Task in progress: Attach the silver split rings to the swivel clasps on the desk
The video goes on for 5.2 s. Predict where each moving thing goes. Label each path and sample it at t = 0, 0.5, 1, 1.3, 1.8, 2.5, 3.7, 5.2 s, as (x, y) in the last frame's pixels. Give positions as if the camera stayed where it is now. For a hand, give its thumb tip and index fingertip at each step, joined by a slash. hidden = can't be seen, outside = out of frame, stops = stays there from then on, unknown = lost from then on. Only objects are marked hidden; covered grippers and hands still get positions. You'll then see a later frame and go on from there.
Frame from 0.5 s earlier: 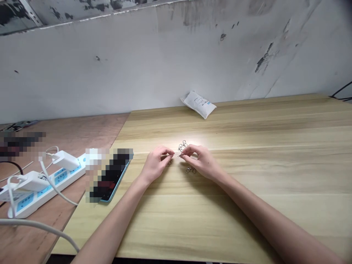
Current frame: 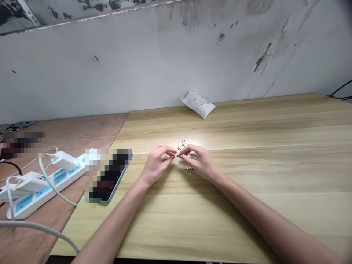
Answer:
silver swivel clasp: (178, 154) (179, 153) (179, 152) (179, 151) (179, 151) (176, 153) (183, 137) (183, 137)
silver swivel clasp: hidden hidden hidden hidden hidden hidden (194, 156) (179, 153)
silver split ring: hidden hidden hidden hidden hidden hidden (167, 156) (175, 154)
left hand: (174, 157)/(177, 154) (175, 156)/(178, 156) (175, 155)/(178, 156) (176, 154)/(180, 156) (177, 153)/(176, 149) (173, 153)/(174, 154) (167, 155)/(167, 156) (173, 156)/(174, 156)
right hand: (180, 156)/(180, 158) (181, 153)/(181, 155) (179, 157)/(179, 151) (179, 154)/(176, 155) (177, 155)/(173, 153) (178, 155)/(176, 160) (200, 155)/(199, 160) (182, 152)/(181, 154)

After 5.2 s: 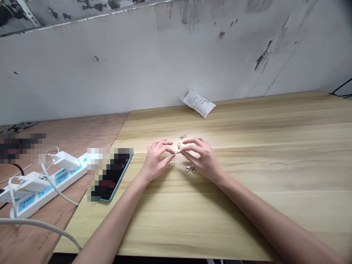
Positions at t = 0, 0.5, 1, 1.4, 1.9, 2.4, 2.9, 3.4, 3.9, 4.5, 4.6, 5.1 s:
right hand: (183, 151)/(181, 153) (183, 151)/(181, 153) (183, 154)/(180, 156) (181, 156)/(181, 160) (183, 154)/(182, 157) (183, 154)/(183, 159) stops

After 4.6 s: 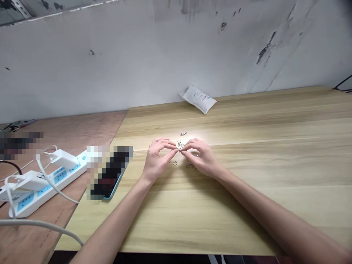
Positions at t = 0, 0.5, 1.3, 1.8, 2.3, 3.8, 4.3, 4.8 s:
silver swivel clasp: (180, 150) (180, 154) (193, 133) stops
silver swivel clasp: hidden hidden hidden (193, 159) (189, 155) (182, 154) stops
silver split ring: (175, 164) (175, 164) (175, 164) (180, 161) (180, 154) stops
left hand: (178, 151)/(177, 152) (178, 154)/(176, 156) (175, 163)/(174, 164) (180, 163)/(180, 163) (179, 156)/(181, 153) (176, 156)/(176, 157) stops
right hand: (183, 152)/(182, 155) (183, 154)/(183, 158) (196, 151)/(193, 154) (197, 158)/(197, 161) (192, 155)/(190, 159) (184, 153)/(184, 156) stops

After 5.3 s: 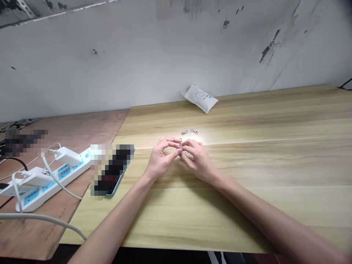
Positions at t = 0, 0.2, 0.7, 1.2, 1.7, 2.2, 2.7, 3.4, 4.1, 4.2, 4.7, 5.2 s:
silver swivel clasp: (182, 148) (181, 148) (179, 150) (185, 147) (190, 141) (191, 142) (193, 143) (193, 143) (193, 143) (193, 143) hidden hidden
silver swivel clasp: hidden hidden hidden hidden hidden hidden (203, 159) (198, 155) (192, 154) stops
silver split ring: hidden hidden hidden (169, 160) (169, 160) hidden hidden (172, 161) (178, 152) (179, 151) (181, 153) (179, 150)
left hand: (181, 150)/(181, 151) (182, 149)/(180, 149) (180, 148)/(179, 149) (166, 150)/(167, 146) (112, 164)/(119, 162) (168, 161)/(169, 158) (171, 160)/(171, 157) (171, 161)/(171, 163) (176, 152)/(181, 153) (179, 153)/(182, 153) (182, 154)/(180, 154) (180, 152)/(180, 150)
right hand: (180, 152)/(176, 154) (181, 151)/(177, 155) (180, 153)/(177, 155) (189, 146)/(187, 154) (191, 141)/(190, 146) (192, 142)/(189, 142) (210, 161)/(210, 162) (206, 155)/(205, 159) (195, 153)/(198, 157) (195, 153)/(199, 159) (198, 153)/(198, 157) (192, 156)/(198, 163)

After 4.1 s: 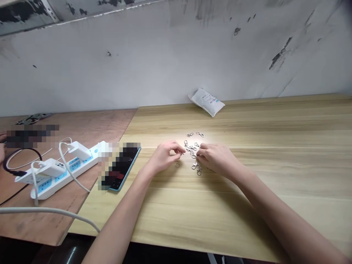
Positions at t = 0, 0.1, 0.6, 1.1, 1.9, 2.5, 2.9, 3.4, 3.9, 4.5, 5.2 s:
silver swivel clasp: (197, 155) (196, 156) (195, 155) (194, 156) (193, 154) (188, 152) (189, 149) (188, 155) (189, 151) stops
right hand: (200, 155)/(203, 160) (200, 155)/(204, 161) (203, 155)/(202, 160) (197, 158)/(202, 165) (196, 154)/(198, 161) (191, 151)/(190, 153) (192, 149)/(191, 149) (191, 154)/(191, 156) (195, 149)/(193, 151) (194, 150)/(193, 153) (194, 151)/(193, 154)

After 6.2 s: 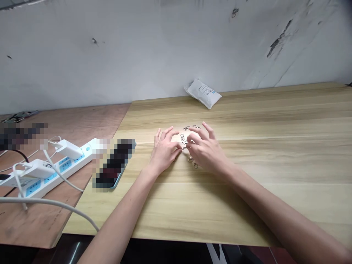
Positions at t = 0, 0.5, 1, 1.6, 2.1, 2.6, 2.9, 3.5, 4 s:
left hand: (181, 149)/(180, 152) (182, 150)/(180, 152) (182, 149)/(179, 152) (185, 150)/(181, 149) (185, 149)/(187, 146) stops

